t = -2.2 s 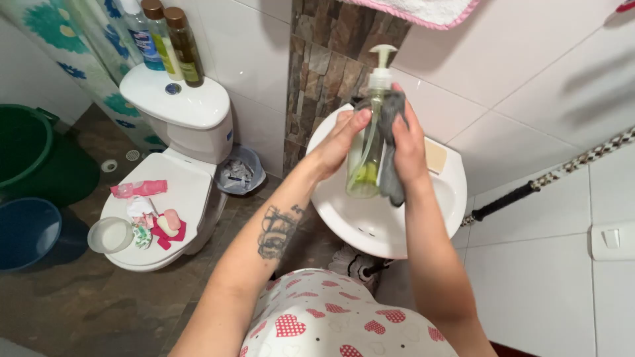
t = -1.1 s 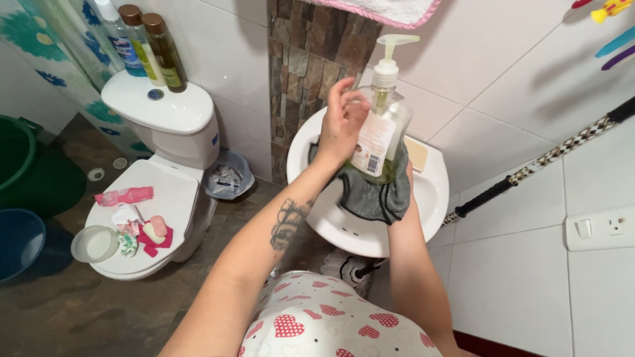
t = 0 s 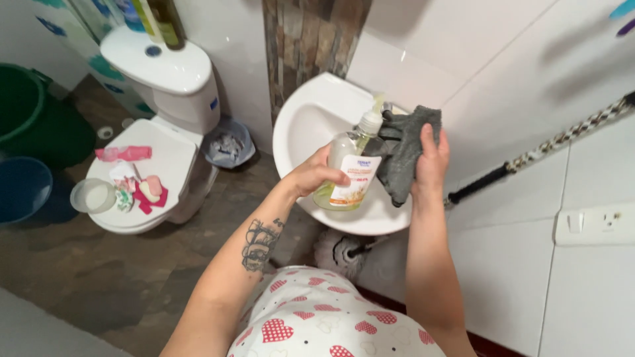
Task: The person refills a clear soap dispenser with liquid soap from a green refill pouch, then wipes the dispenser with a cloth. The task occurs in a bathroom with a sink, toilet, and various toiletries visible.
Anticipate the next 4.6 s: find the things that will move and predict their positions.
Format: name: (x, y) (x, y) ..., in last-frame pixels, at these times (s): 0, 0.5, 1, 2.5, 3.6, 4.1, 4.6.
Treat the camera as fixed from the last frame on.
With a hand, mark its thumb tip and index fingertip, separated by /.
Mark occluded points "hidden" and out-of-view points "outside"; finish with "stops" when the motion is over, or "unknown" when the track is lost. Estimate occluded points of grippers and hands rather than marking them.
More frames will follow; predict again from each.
clear soap dispenser bottle: (350, 171) (377, 197) (361, 188) (290, 91) (309, 64) (314, 66) (318, 67)
dispenser pump with tube: (372, 119) (390, 156) (379, 151) (337, 76) (360, 64) (400, 54) (410, 74)
dark grey cloth: (405, 151) (418, 206) (382, 190) stops
left hand: (345, 183)/(357, 142) (375, 200)/(380, 166) (360, 189)/(364, 157) (293, 91)/(303, 65) (305, 80)/(309, 46) (312, 80)/(312, 48) (317, 79)/(317, 50)
right hand: (428, 125)/(423, 117) (408, 186)/(421, 180) (397, 157)/(388, 151) (306, 57)/(322, 30) (336, 47)/(357, 27) (374, 28)/(392, 17) (392, 50)/(408, 40)

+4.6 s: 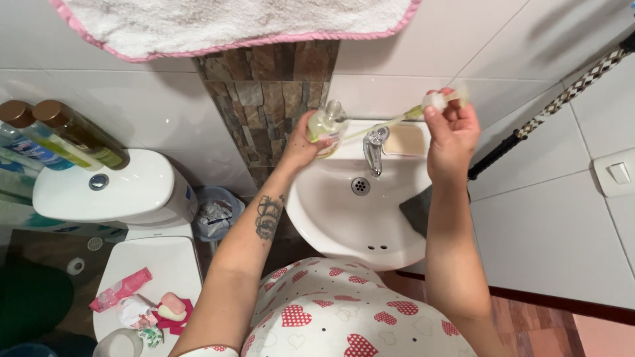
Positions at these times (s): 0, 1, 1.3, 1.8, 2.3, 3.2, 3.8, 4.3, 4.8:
clear soap dispenser bottle: (326, 127) (326, 132) (317, 138) stops
dispenser pump with tube: (432, 103) (330, 180) (320, 196) (315, 199) stops
left hand: (333, 143)/(318, 111) (318, 150)/(295, 119) (301, 166)/(288, 150) (308, 190)/(303, 178) (396, 243)/(394, 228) outside outside outside outside
right hand: (432, 109)/(445, 92) (331, 189)/(328, 174) (321, 200)/(315, 186) (328, 207)/(324, 193) (401, 250)/(401, 243) outside outside outside outside

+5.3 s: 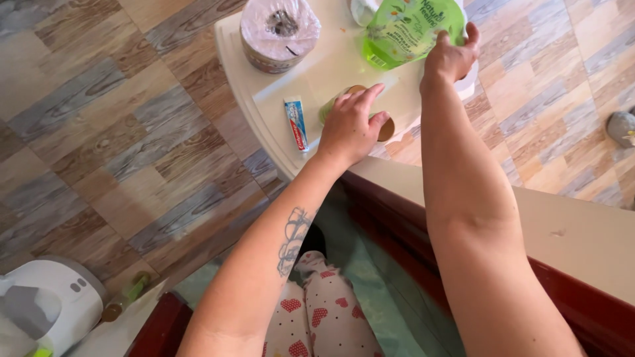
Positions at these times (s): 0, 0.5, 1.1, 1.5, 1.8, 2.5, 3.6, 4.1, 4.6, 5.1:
green soap refill pouch: (412, 30) (398, 42) (381, 67) (313, 194) outside hidden hidden hidden hidden hidden
small white pouch cap: hidden hidden (375, 6) (276, 99) (149, 217) hidden hidden hidden hidden hidden
left hand: (386, 113)/(381, 83) (366, 120)/(361, 103) (331, 165)/(326, 151) (296, 206)/(287, 189) (191, 291)/(124, 259) unknown
right hand: (444, 31)/(473, 20) (446, 38)/(436, 40) (427, 55)/(421, 59) (361, 124)/(358, 122) (294, 233)/(287, 229) unknown

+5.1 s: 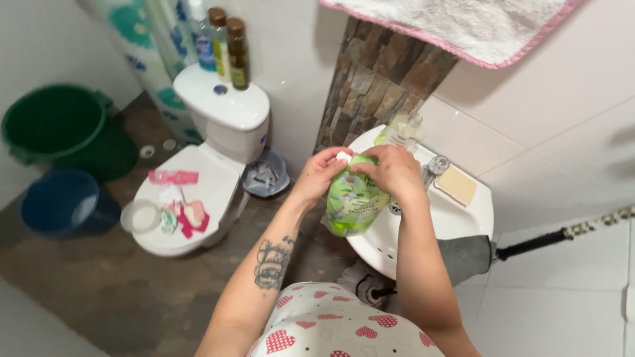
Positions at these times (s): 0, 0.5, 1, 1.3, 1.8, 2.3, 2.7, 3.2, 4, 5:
green soap refill pouch: (355, 198) (346, 191) (346, 190) (350, 190) (358, 192) (354, 196) (356, 198) (369, 198) (391, 193) (439, 174)
small white pouch cap: (343, 158) (347, 150) (354, 149) (362, 147) (367, 147) (359, 150) (339, 149) hidden hidden hidden
left hand: (345, 161)/(353, 153) (348, 152)/(355, 148) (357, 151)/(366, 151) (364, 146)/(370, 147) (363, 146)/(374, 139) (359, 148)/(372, 143) (346, 150)/(347, 148) (369, 184)/(373, 180) (385, 164)/(394, 168) (411, 153)/(419, 160)
right hand: (351, 169)/(360, 159) (349, 158)/(361, 158) (351, 161)/(367, 154) (358, 156)/(368, 155) (365, 160)/(380, 156) (358, 165)/(374, 157) (359, 169)/(377, 157) (407, 167)/(431, 153) (399, 207)/(398, 187) (468, 181)/(456, 182)

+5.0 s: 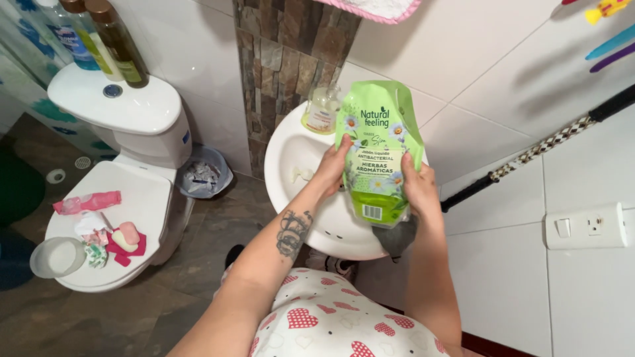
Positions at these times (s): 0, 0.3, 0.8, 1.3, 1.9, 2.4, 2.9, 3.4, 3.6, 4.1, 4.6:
green soap refill pouch: (378, 152) (379, 148) (382, 140) (378, 136) (379, 127) (381, 128) (379, 129) (378, 131) stops
left hand: (346, 136)/(357, 139) (348, 128)/(365, 135) (349, 123)/(373, 130) (344, 121)/(372, 129) (346, 113)/(378, 123) (348, 114)/(381, 124) (345, 114)/(378, 124) (345, 114)/(377, 126) (346, 114)/(378, 126) (349, 114)/(382, 128) (349, 110)/(381, 125)
right hand: (406, 155)/(396, 156) (408, 141)/(400, 152) (407, 122)/(405, 139) (395, 112)/(403, 131) (395, 101)/(404, 119) (396, 103)/(403, 118) (393, 105)/(400, 115) (390, 105)/(396, 114) (392, 107)/(397, 117) (396, 109)/(399, 121) (398, 109)/(398, 116)

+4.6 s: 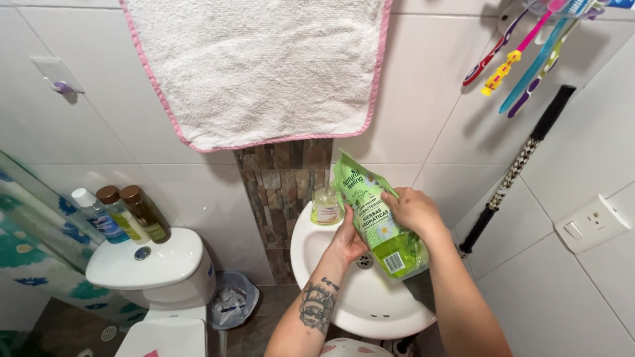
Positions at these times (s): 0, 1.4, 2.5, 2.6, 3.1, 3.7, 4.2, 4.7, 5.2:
right hand: (383, 194)/(386, 198) (380, 192)/(384, 197) (378, 187)/(382, 193) (378, 187)/(383, 193) (377, 188)/(382, 191) (377, 187)/(382, 188) stops

